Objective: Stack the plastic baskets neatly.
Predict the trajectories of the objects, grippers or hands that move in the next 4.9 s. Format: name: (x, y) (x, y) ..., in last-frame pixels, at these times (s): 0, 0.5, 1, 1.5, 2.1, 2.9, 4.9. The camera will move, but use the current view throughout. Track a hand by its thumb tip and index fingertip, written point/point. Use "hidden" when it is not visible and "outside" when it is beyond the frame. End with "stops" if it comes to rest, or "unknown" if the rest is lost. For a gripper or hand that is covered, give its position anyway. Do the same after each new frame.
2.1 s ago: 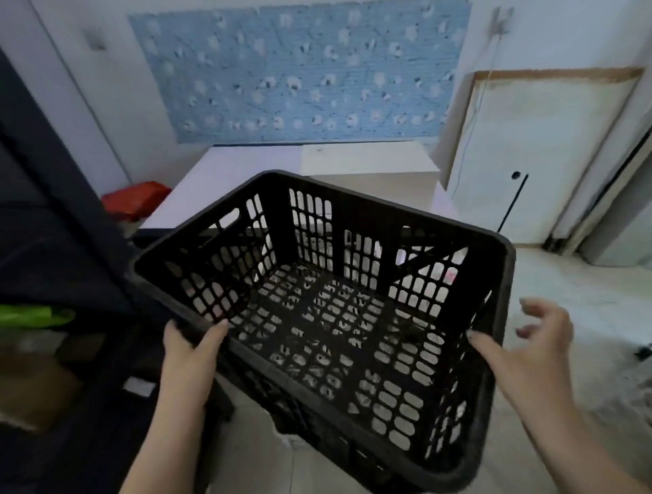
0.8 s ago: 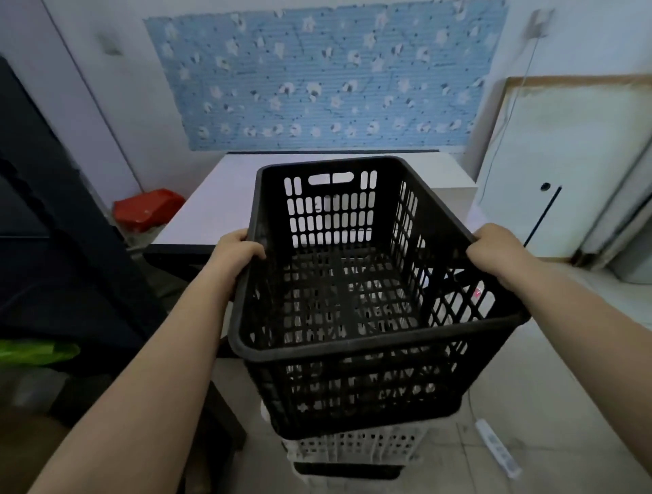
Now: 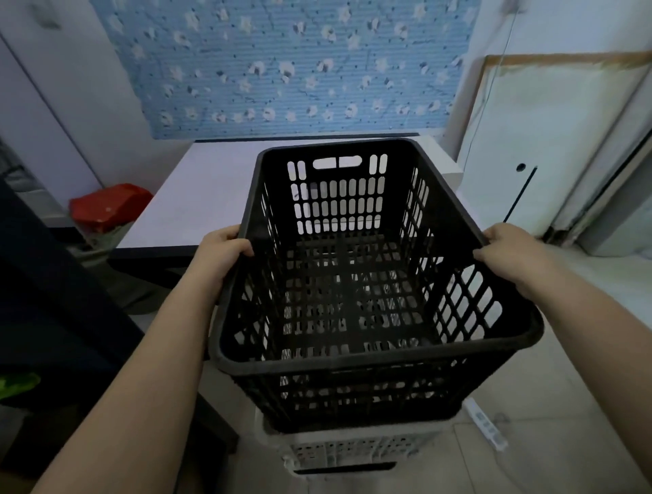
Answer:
black plastic basket: (357, 285) (350, 287) (353, 286) (349, 259) stops
white plastic basket: (357, 446) (357, 446) (357, 446) (346, 449) (377, 457) (378, 444) (352, 382)
black plastic basket: (346, 469) (346, 469) (346, 469) (346, 469) (346, 469) (346, 469) (373, 439)
left hand: (248, 255)/(264, 241) (244, 248)/(260, 234) (229, 302)/(244, 306) (260, 400)/(274, 417) (281, 418)/(291, 424) (384, 467)/(386, 463) (370, 446)/(361, 441)
right hand: (482, 253)/(476, 258) (482, 259)/(475, 266) (502, 264)/(491, 272) (437, 414)/(444, 414) (458, 414)/(458, 412) (505, 442)/(505, 416) unknown

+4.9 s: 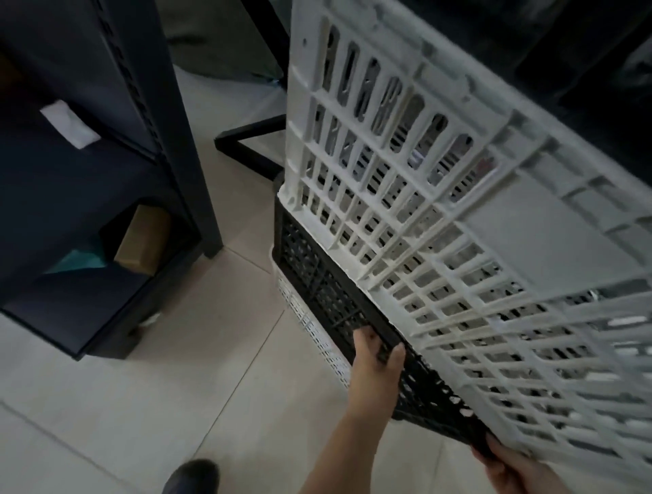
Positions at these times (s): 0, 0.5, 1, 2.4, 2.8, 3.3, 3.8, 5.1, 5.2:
white plastic basket: (469, 234) (469, 234) (469, 234) (597, 218) outside outside stops
black plastic basket: (372, 341) (375, 296) (492, 270) stops
white plastic basket: (314, 328) (314, 328) (314, 328) (314, 328) (314, 328) (314, 328) (314, 328) (462, 303) (463, 301)
left hand: (400, 343)/(385, 329) (387, 335)/(388, 330) unknown

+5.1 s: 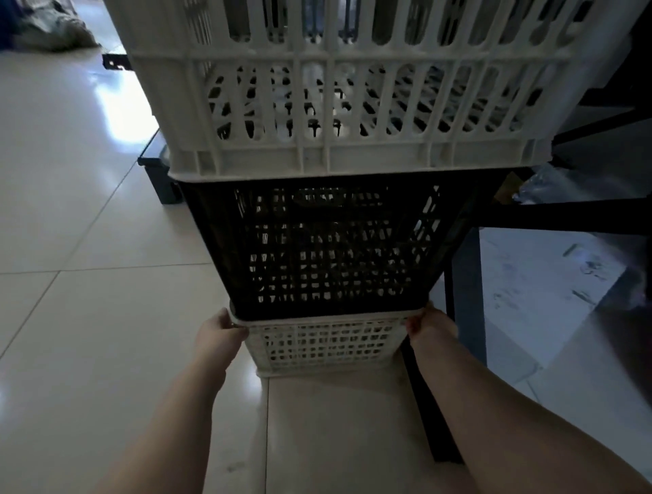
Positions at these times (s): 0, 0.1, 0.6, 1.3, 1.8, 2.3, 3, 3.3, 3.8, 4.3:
white plastic basket: (357, 71) (357, 71) outside outside outside outside stops
white plastic basket: (326, 343) (328, 341) (348, 363) (348, 363) (348, 363) (348, 363) hidden hidden hidden hidden
left hand: (243, 334)/(250, 321) (249, 325)/(255, 316) (218, 136)/(180, 75) (177, 107)/(169, 70) outside unknown
right hand: (419, 300)/(424, 307) (406, 308)/(406, 319) (502, 98)/(576, 63) (478, 82)/(523, 61) outside unknown

